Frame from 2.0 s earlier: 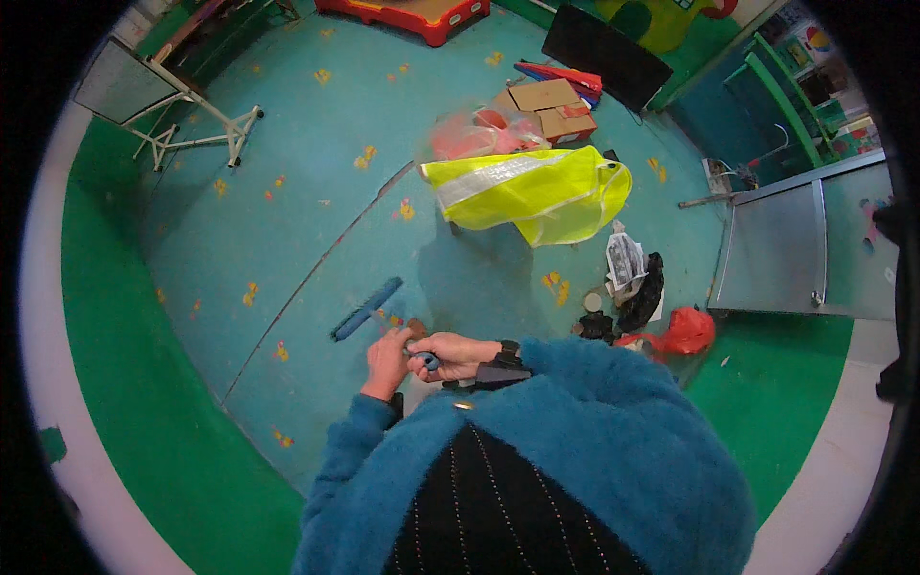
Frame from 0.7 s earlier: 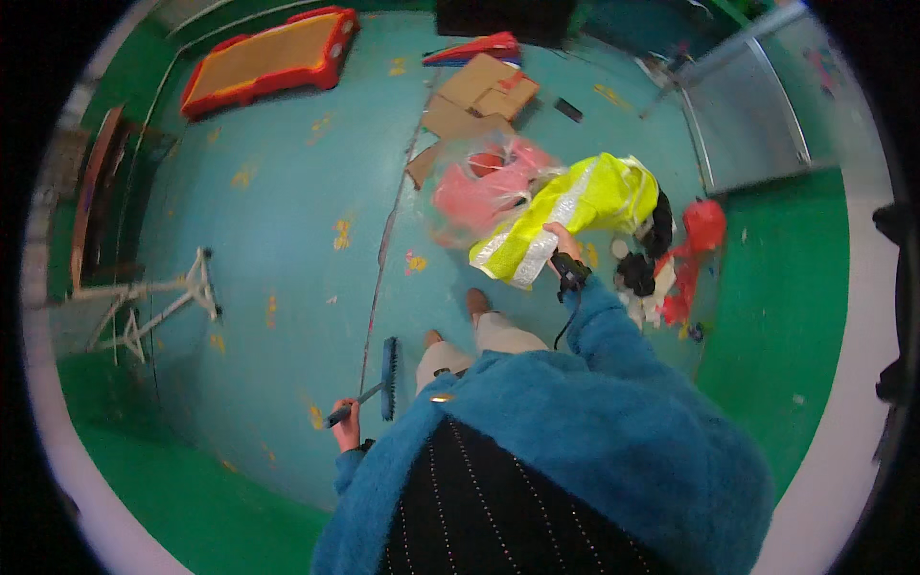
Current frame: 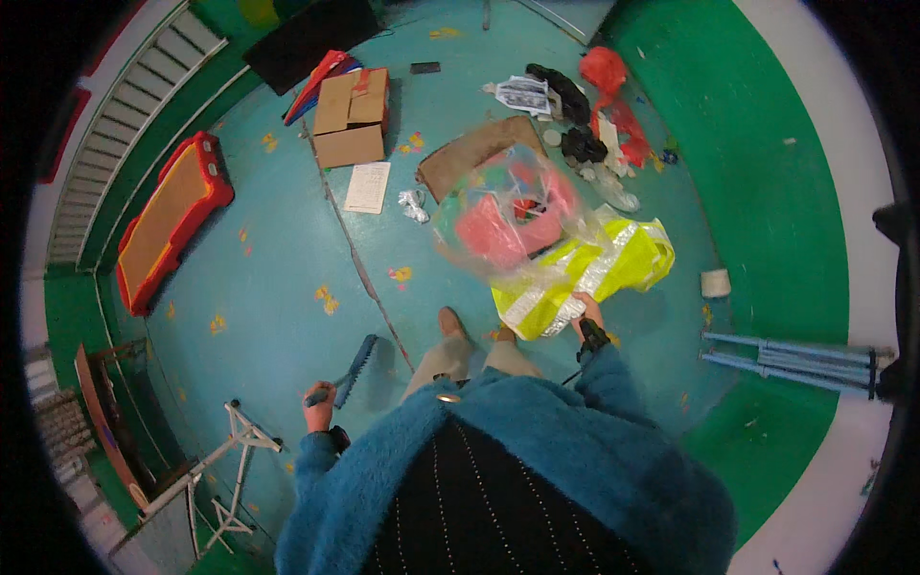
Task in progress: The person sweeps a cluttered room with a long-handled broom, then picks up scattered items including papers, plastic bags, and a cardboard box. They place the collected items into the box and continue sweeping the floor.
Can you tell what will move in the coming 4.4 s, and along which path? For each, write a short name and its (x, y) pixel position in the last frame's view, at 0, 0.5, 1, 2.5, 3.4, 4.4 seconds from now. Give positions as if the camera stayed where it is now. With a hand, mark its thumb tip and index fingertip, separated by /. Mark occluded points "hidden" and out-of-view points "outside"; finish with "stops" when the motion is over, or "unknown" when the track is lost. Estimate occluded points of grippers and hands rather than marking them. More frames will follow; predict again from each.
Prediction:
long-handled blue broom: (339, 382) (344, 335) (398, 342) (392, 359) (457, 281) (377, 365)
wooden chair: (482, 158) (558, 237) (589, 297) (546, 305) stops
yellow reflective vest: (582, 273) (636, 369) (665, 420) hidden hidden hidden
clear bag of colorful toys: (510, 216) (577, 300) (604, 358) hidden (580, 345) hidden
left hand: (335, 391)/(332, 390) (335, 344)/(333, 342) (389, 351)/(386, 348) (366, 484)/(367, 483) (427, 490)/(430, 487) (410, 484)/(414, 483)
right hand: (576, 309)/(575, 297) (616, 387)/(618, 379) (641, 434)/(633, 428) (436, 383)/(432, 365) (513, 270)/(514, 274) (425, 367)/(429, 372)

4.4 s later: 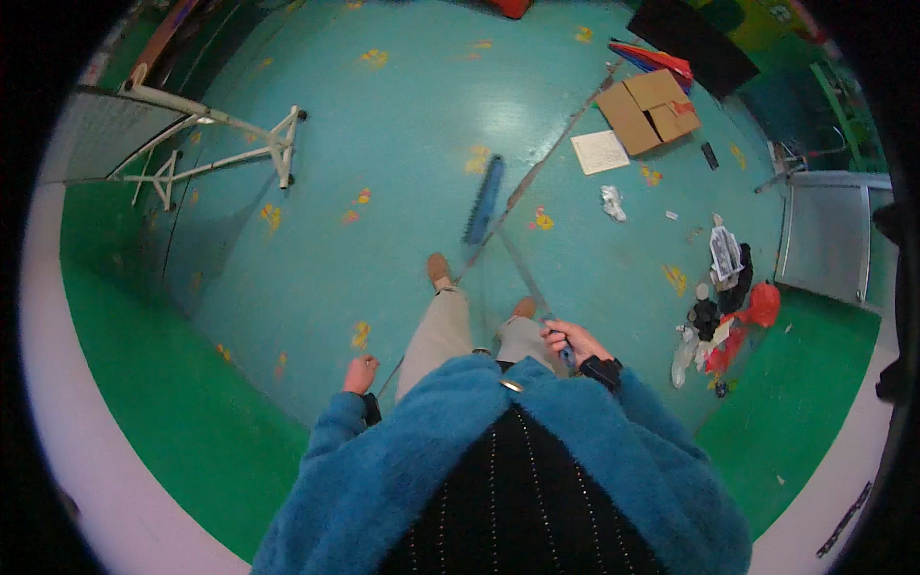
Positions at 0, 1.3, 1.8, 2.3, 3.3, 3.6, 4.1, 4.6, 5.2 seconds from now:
long-handled blue broom: (520, 270) (564, 184) (529, 102) (643, 182) (583, 64) (641, 143) (655, 137) (665, 163) (610, 252)
left hand: (375, 361)/(374, 363) (334, 286)/(333, 292) (361, 236)/(365, 242) (383, 161)/(383, 168) (380, 67)/(380, 76) (412, 54)/(411, 62) (459, 25)/(453, 29) outside/(494, 2) (578, 15)/(571, 16)
right hand: (550, 319)/(547, 326) (592, 234)/(591, 236) (554, 119)/(558, 123) (663, 212)/(665, 212) (613, 91)/(617, 94) (671, 181)/(673, 182) (663, 171)/(661, 173) (626, 171)/(626, 173) (588, 247)/(586, 245)

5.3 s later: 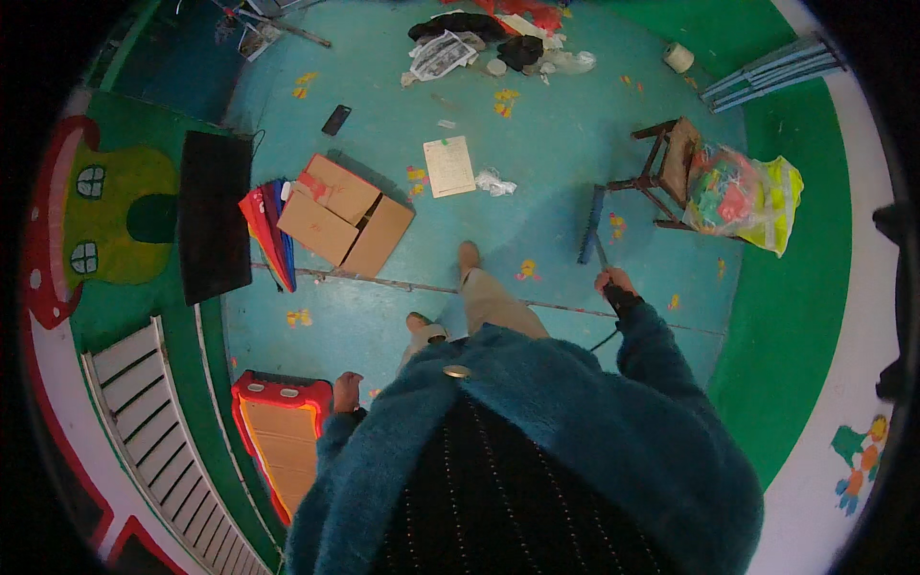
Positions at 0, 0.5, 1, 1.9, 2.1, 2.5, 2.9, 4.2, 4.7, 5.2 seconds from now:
long-handled blue broom: (599, 252) (461, 186) (521, 158) (478, 72) (517, 66) (601, 71) (626, 45) (538, 20) (526, 35) (528, 31)
crumpled clear plastic wrapper: (494, 183) (415, 164) (366, 161) stops
whitish crumpled plastic bag: (569, 62) (569, 62) (569, 62) (569, 62) (569, 62) (569, 62) (569, 62) (550, 67) stops
left hand: (358, 375)/(359, 376) (356, 350)/(361, 354) (324, 281)/(327, 287) (372, 207)/(374, 214) (380, 186)/(382, 196) (378, 150)/(378, 157) (414, 45)/(412, 49) (513, 25)/(508, 30) (489, 29)/(482, 34) (493, 26)/(489, 29)
right hand: (603, 270)/(604, 273) (474, 210)/(482, 217) (543, 185)/(544, 191) (518, 93)/(521, 101) (559, 93)/(564, 100) (622, 96)/(625, 102) (631, 59)/(632, 64) (522, 80)/(521, 76) (500, 77)/(489, 65) (498, 81)/(487, 72)

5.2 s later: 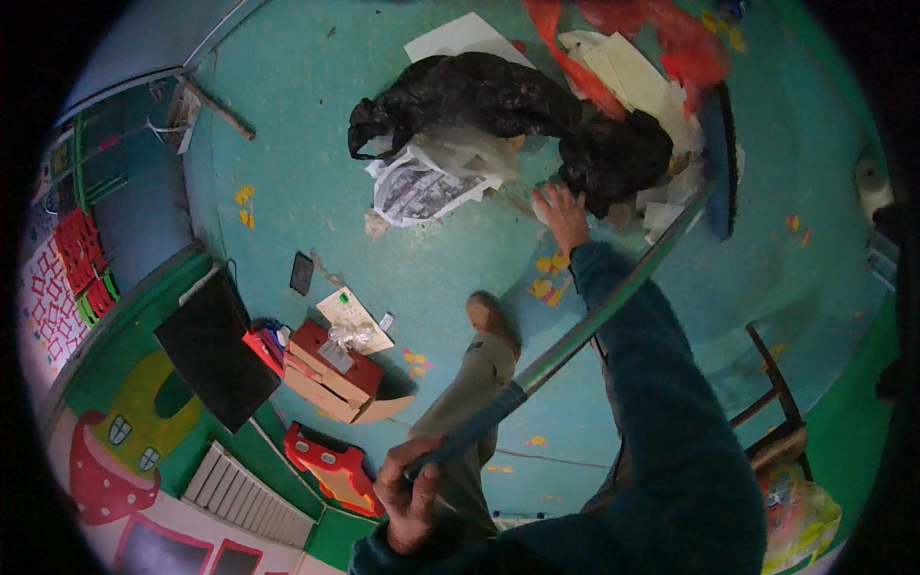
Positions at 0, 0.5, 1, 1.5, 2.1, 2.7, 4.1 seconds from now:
long-handled blue broom: (604, 309) (715, 348) (769, 418) (742, 424) (706, 453) (703, 451) (612, 484)
small round white container: (546, 204) (653, 328) (744, 474) (740, 463) (747, 483) stops
left hand: (430, 466)/(428, 442) (477, 547)/(466, 525) outside outside (615, 568)/(599, 559) (608, 550)/(607, 549) (491, 566)/(482, 555)
right hand: (555, 210)/(535, 189) (631, 331)/(664, 301) (733, 467)/(746, 471) (738, 450)/(746, 465) (593, 512)/(569, 502) (619, 516)/(607, 506) (547, 505)/(552, 491)

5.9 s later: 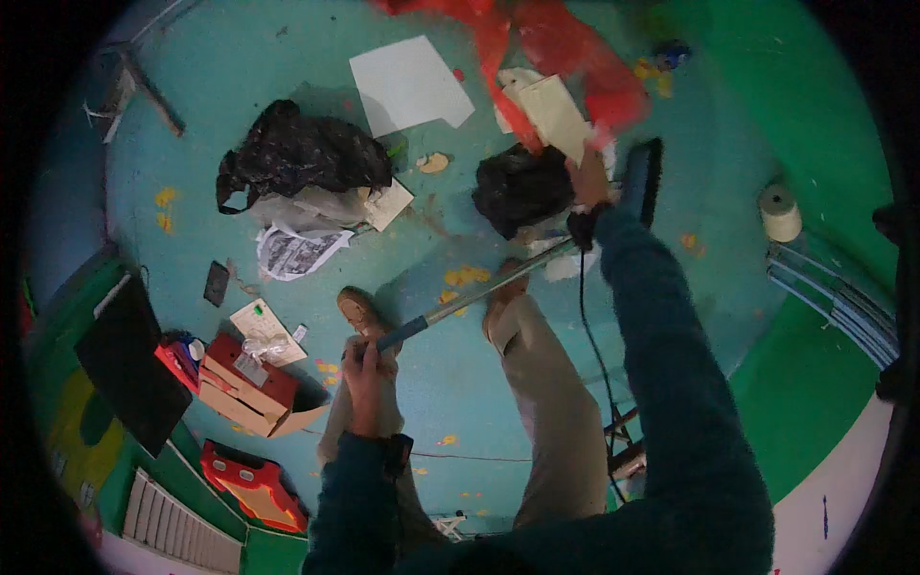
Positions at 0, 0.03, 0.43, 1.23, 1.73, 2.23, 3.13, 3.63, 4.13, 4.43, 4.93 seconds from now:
long-handled blue broom: (510, 276) (506, 276) (500, 278) (501, 271) (494, 275) (544, 240) (550, 257) (554, 256) (533, 272) (365, 320) (365, 320)
long cream paper envelope: (555, 115) (555, 115) (560, 124) (495, 190) (457, 180) (426, 283) (393, 291) (387, 299) (417, 314) (418, 306) (437, 310)
folded cream paper: (515, 89) (515, 89) (515, 89) (515, 89) (445, 149) (397, 232) (355, 284) (354, 269) (372, 281) (377, 273) (360, 283)
torn white paper scrap: hidden hidden (590, 151) (590, 151) (590, 151) (590, 151) (590, 151) (590, 151) (594, 152) (585, 145) (445, 246)
left hand: (373, 342)/(379, 341) (372, 339)/(377, 338) (376, 327)/(377, 323) (382, 316)/(384, 311) (386, 319)/(386, 312) (391, 312)/(385, 289) (398, 324)/(401, 311) (388, 309)/(392, 300) (395, 314)/(389, 306) (399, 312)/(395, 303) (406, 312)/(406, 295)
right hand: (566, 160)/(585, 142) (566, 152)/(586, 133) (533, 169)/(537, 153) (524, 192)/(520, 181) (469, 174)/(467, 164) (465, 271)/(444, 262) (395, 280)/(398, 265) (399, 283)/(398, 258) (592, 172)/(622, 165) (605, 170)/(605, 172) (493, 282)/(498, 263)

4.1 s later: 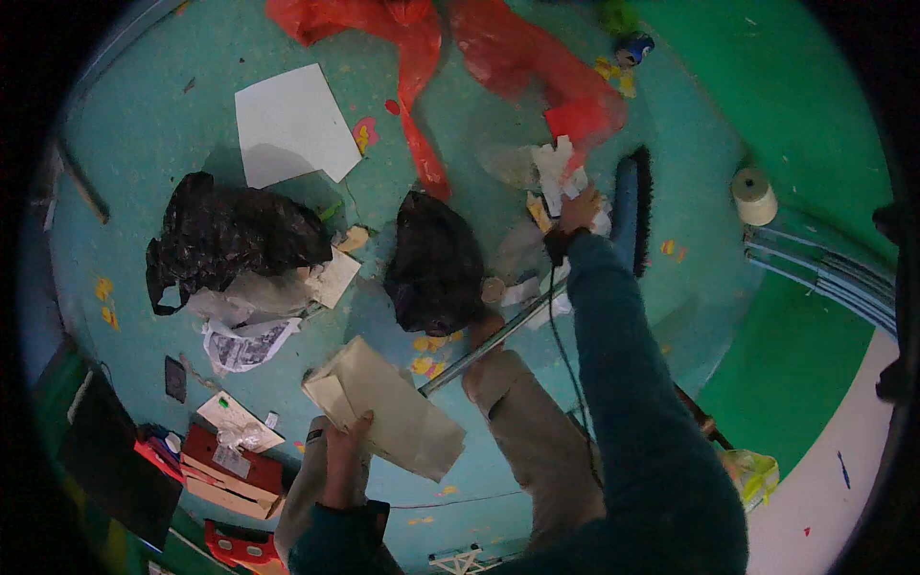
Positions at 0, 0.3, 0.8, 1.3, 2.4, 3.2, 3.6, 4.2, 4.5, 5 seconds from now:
long-handled blue broom: (510, 325) (334, 412) stops
long cream paper envelope: (391, 410) (390, 403) (418, 414) (350, 419) (381, 452) (339, 459) (340, 451) (300, 497) (300, 505) (304, 486)
folded cream paper: (331, 398) (332, 392) (322, 409) (276, 420) hidden hidden hidden hidden hidden hidden
torn white paper scrap: (559, 172) (547, 166) (407, 333) hidden hidden hidden hidden hidden hidden hidden
large white paper sheet: (293, 126) (293, 126) (293, 126) (290, 126) (311, 454) (249, 421) (245, 415) (233, 463) hidden hidden
paper with black-and-white print: (247, 345) (247, 345) (247, 345) (247, 345) (247, 345) (261, 365) (256, 362) (341, 505) (343, 500) (351, 480)
left hand: (366, 414)/(358, 399) (370, 414)/(363, 398) (378, 422)/(374, 393) (329, 431)/(312, 408) (378, 473)/(356, 453) (303, 489)/(304, 459) (295, 491)/(299, 459) (285, 486)/(290, 462) (278, 478)/(287, 456) (282, 456)/(290, 435)
right hand: (559, 195)/(591, 182) (573, 191)/(572, 192) (471, 360)/(472, 335) (343, 163)/(363, 126) (256, 377)/(238, 356) (310, 377)/(325, 356) (347, 396)/(361, 382) (205, 367)/(203, 358) (212, 407)/(209, 407) (222, 406)/(218, 405)

